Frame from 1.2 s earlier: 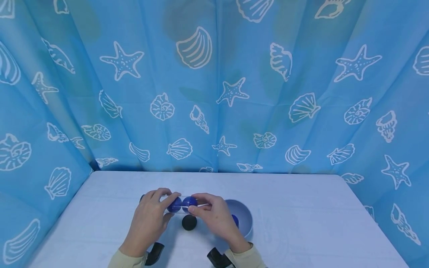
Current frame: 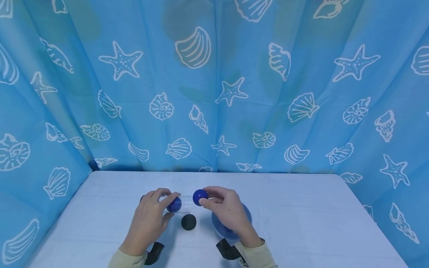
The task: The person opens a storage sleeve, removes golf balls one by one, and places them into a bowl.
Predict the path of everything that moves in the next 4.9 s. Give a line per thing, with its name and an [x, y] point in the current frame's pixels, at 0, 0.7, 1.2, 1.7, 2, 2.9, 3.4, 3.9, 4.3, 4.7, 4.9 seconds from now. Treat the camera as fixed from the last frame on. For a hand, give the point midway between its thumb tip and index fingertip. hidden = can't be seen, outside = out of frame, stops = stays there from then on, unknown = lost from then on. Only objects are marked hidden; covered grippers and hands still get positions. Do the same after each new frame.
blue golf ball: [200, 197] [213, 194] [225, 196] [230, 199] [232, 202] [229, 207] [226, 210] [226, 212] stops
right hand: [205, 191] [217, 187] [228, 189] [233, 193] [234, 195] [230, 202] [227, 205] [228, 207] [228, 208] [227, 207] [227, 204]

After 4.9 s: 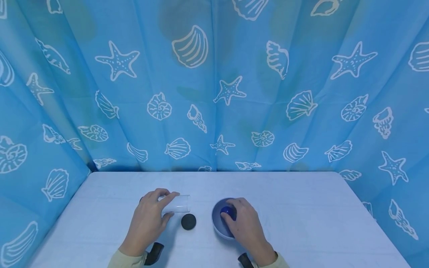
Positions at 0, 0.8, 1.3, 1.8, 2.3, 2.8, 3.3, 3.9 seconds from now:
right hand: [227, 203] [218, 194] [206, 193] [200, 190] [196, 191] [194, 193] stops

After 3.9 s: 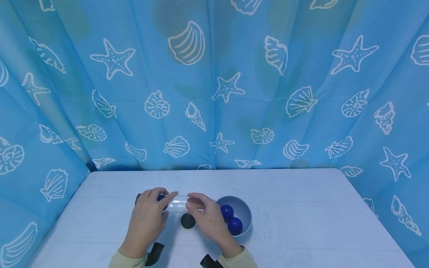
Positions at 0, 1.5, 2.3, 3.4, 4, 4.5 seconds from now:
blue golf ball: [162, 201] [186, 203] [191, 201] [199, 194] [211, 192] [223, 194]
right hand: [192, 195] [193, 195] [196, 194] [204, 188] [215, 186] [226, 188]

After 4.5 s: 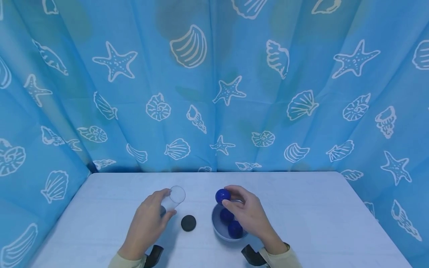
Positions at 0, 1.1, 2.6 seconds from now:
blue golf ball: [223, 197] [239, 204] hidden
right hand: [226, 190] [239, 200] unknown

